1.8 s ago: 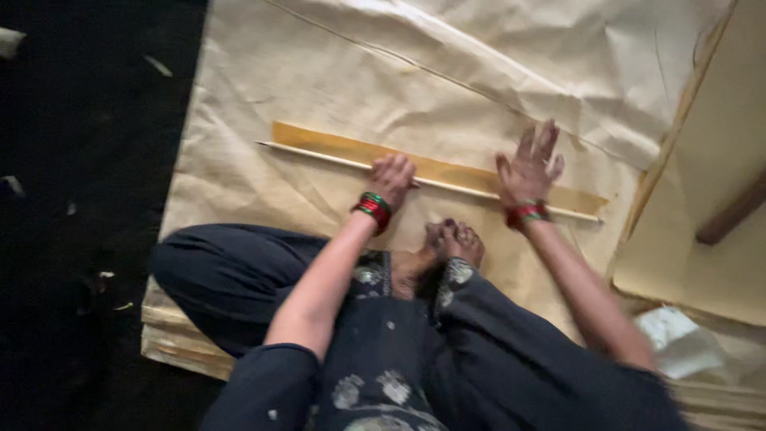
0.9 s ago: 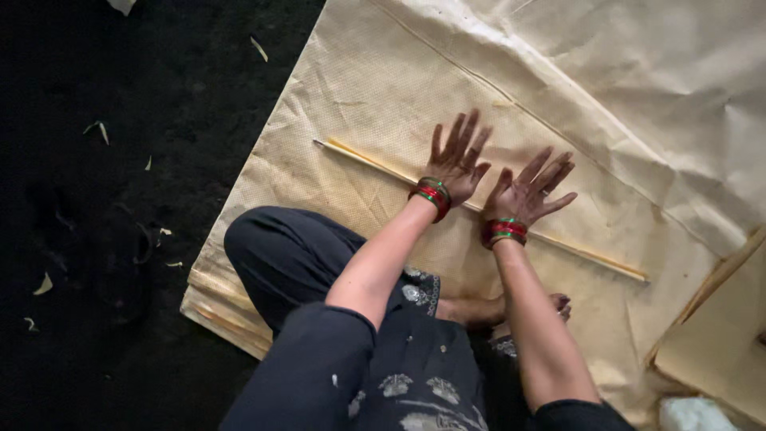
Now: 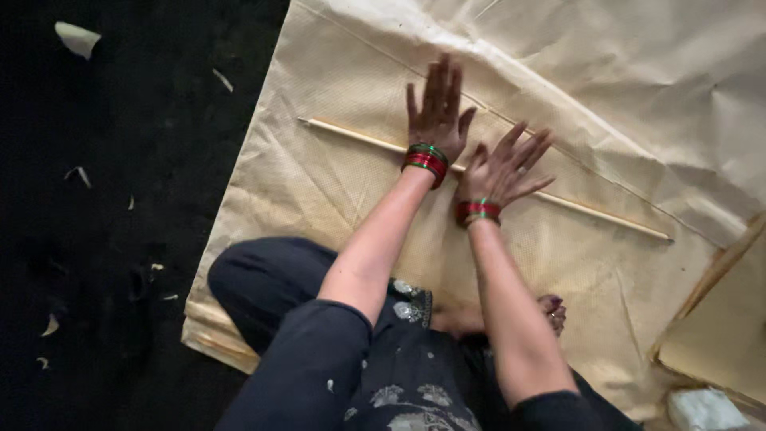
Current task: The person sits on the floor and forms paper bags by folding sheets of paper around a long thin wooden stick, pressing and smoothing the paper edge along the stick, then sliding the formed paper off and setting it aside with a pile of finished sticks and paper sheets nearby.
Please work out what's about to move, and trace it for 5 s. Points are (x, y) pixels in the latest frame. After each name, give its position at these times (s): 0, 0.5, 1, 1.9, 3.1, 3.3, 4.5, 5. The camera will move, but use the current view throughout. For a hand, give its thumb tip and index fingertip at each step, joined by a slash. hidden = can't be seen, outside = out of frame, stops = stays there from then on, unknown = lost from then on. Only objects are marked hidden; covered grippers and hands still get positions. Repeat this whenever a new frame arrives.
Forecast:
thin rod wrapped in tan paper: (481, 177) (502, 143) (507, 115) (463, 164) (389, 184) (401, 166) (481, 227) (505, 204)
left hand: (472, 105)/(453, 59) (482, 59)/(463, 20) (461, 107)/(463, 93) (427, 114)/(413, 69) (367, 176)/(357, 166) (378, 161)/(367, 149) (464, 210)/(468, 192) (442, 132)/(428, 91)
right hand: (479, 138)/(528, 115) (497, 98)/(548, 77) (520, 69)/(580, 41) (458, 105)/(507, 79) (520, 193)/(566, 177) (534, 154)/(587, 140) (484, 203)/(528, 192) (448, 155)/(492, 133)

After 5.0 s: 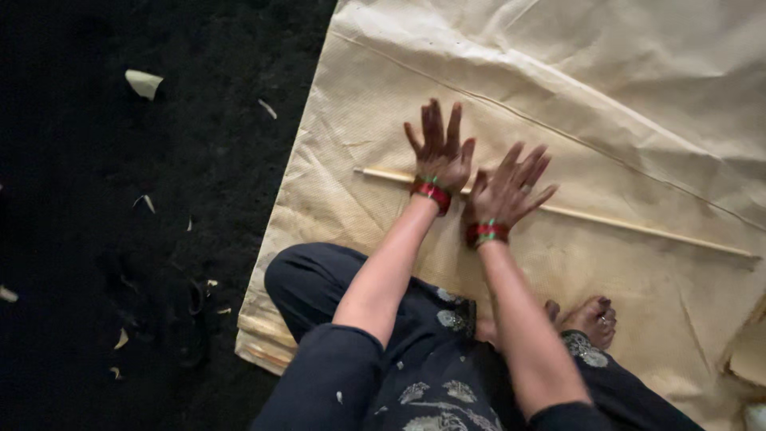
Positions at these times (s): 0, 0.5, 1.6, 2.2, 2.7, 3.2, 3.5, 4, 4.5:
thin rod wrapped in tan paper: (545, 210) (570, 154) (498, 212) (492, 212) (473, 195) (460, 188) (459, 190) (486, 194) (504, 189)
left hand: (474, 142)/(459, 102) (476, 75)/(454, 41) (434, 198)/(425, 186) (470, 212)/(474, 203) (452, 194)/(461, 187) (439, 186)/(444, 181) (439, 187)/(443, 181) (471, 194)/(472, 184) (502, 203)/(507, 184)
right hand: (482, 163)/(525, 138) (498, 107)/(547, 75) (560, 185)/(616, 176) (542, 185)/(605, 169) outside (699, 363)/(758, 364) (709, 369)/(746, 374) outside (456, 145)/(406, 142)

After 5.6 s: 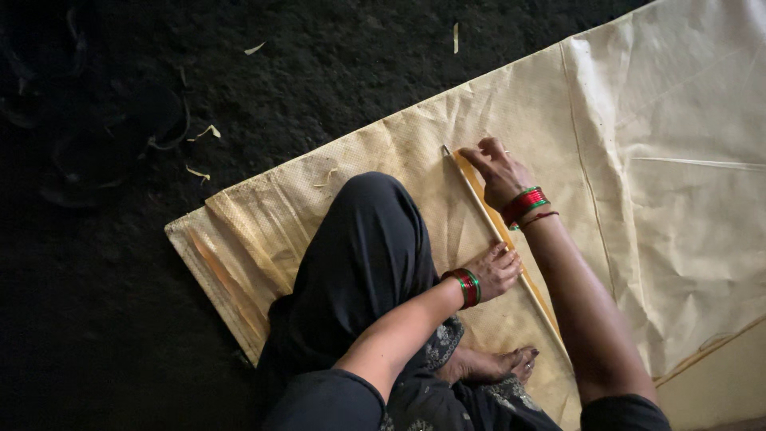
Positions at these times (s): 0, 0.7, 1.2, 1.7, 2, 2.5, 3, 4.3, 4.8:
thin rod wrapped in tan paper: (511, 256) (504, 252) (511, 263) (506, 261) (499, 255) (497, 261) (471, 244) (490, 257) (495, 264)
left hand: (511, 279)/(521, 265) (508, 280)/(517, 268) (505, 281)/(514, 266) (500, 282)/(509, 267) (495, 282)/(504, 268) (486, 273)/(502, 260) (454, 245)/(470, 241) (468, 261)/(487, 252) (478, 277)/(498, 266)
right hand: (493, 173)/(461, 152) (490, 182)/(462, 162) (500, 200)/(471, 182) (507, 226)/(482, 203) (518, 256)/(498, 235) (540, 296)/(520, 274) outside (566, 364)/(572, 338) (501, 261)/(492, 248)

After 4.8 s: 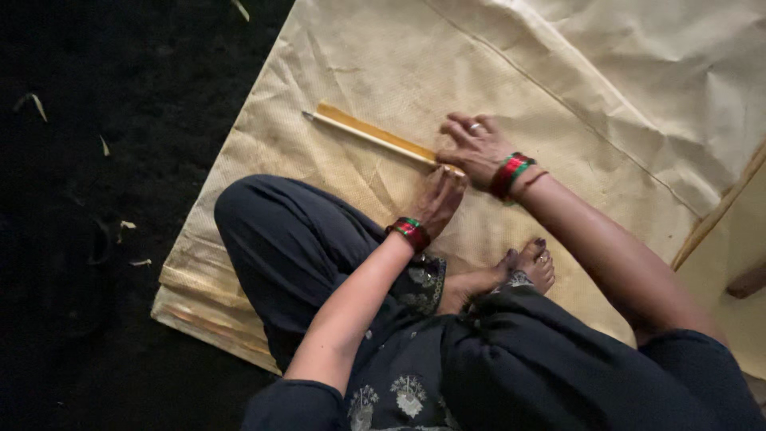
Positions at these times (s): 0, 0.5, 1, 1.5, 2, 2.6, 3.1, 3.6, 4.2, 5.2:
thin rod wrapped in tan paper: (461, 171) (453, 174) (441, 172) (431, 169) (425, 170) (416, 167) (419, 169) (425, 171) stops
left hand: (453, 194)/(464, 172) (447, 197)/(461, 174) (438, 196)/(452, 174) (427, 193)/(441, 173) (421, 192)/(431, 175) (413, 190)/(424, 174) (410, 191)/(421, 172) (408, 188)/(420, 171) (398, 183)/(411, 168) (399, 186)/(411, 168)
right hand: (456, 167)/(441, 160) (485, 171)/(469, 171) (527, 190)/(501, 186) (570, 211)/(534, 203) (596, 228)/(563, 215) (557, 211)/(524, 204) (604, 235)/(568, 224) (626, 242)/(589, 232) (653, 289)/(672, 291) (626, 329)/(650, 320)

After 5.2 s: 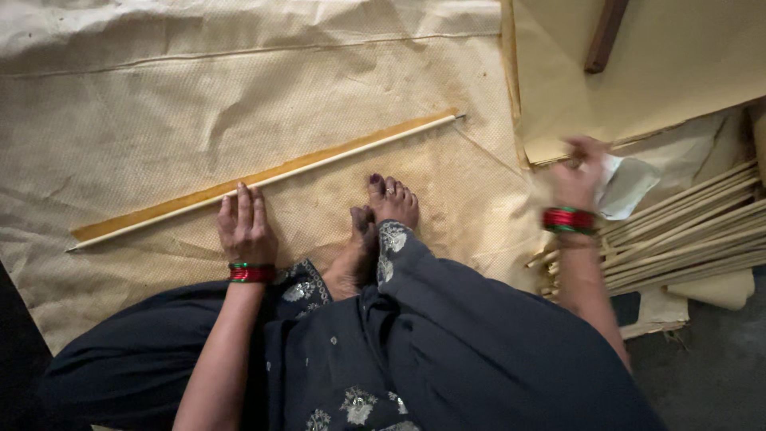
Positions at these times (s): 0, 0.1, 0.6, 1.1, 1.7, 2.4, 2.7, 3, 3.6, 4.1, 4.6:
thin rod wrapped in tan paper: (273, 178) (274, 177) (274, 180) (276, 180) (279, 179) (283, 178) (286, 177) (288, 176) (302, 182) (305, 165) (289, 108)
left hand: (256, 211)/(253, 187) (258, 208)/(254, 185) (266, 208)/(262, 186) (270, 206)/(265, 187) (272, 205)/(267, 186) (278, 204)/(273, 185) (281, 204)/(276, 183) (285, 204)/(279, 184) (276, 209)/(269, 188) (225, 147)/(180, 130) (194, 77)/(131, 52)
right hand: (558, 163)/(571, 140) (503, 154)/(502, 125) (444, 148)/(449, 117) (460, 143)/(468, 109) (444, 153)/(443, 123) (387, 182)/(375, 136) (370, 178)/(339, 148) (421, 141)/(403, 127) (332, 159)/(345, 112) (322, 139)/(342, 88) (295, 76)/(318, 22)

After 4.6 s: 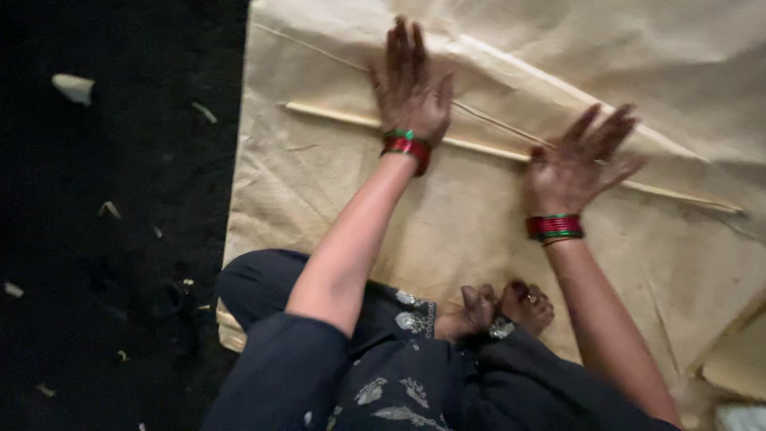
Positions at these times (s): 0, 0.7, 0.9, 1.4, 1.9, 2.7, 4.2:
thin rod wrapped in tan paper: (509, 154) (463, 199) (431, 231) (463, 180) (451, 224) (455, 178) (465, 221)
left hand: (446, 77)/(412, 31) (431, 193)/(425, 177) (405, 220)/(395, 198) (421, 102)/(395, 58) (392, 206)/(383, 185) (395, 147)/(370, 118) (357, 185)/(340, 151)
right hand: (537, 129)/(600, 92) (587, 224)/(648, 201) (568, 265)/(622, 248) (640, 144)/(726, 126) (555, 249)/(599, 227) (600, 179)/(684, 148) (594, 252)/(644, 238)

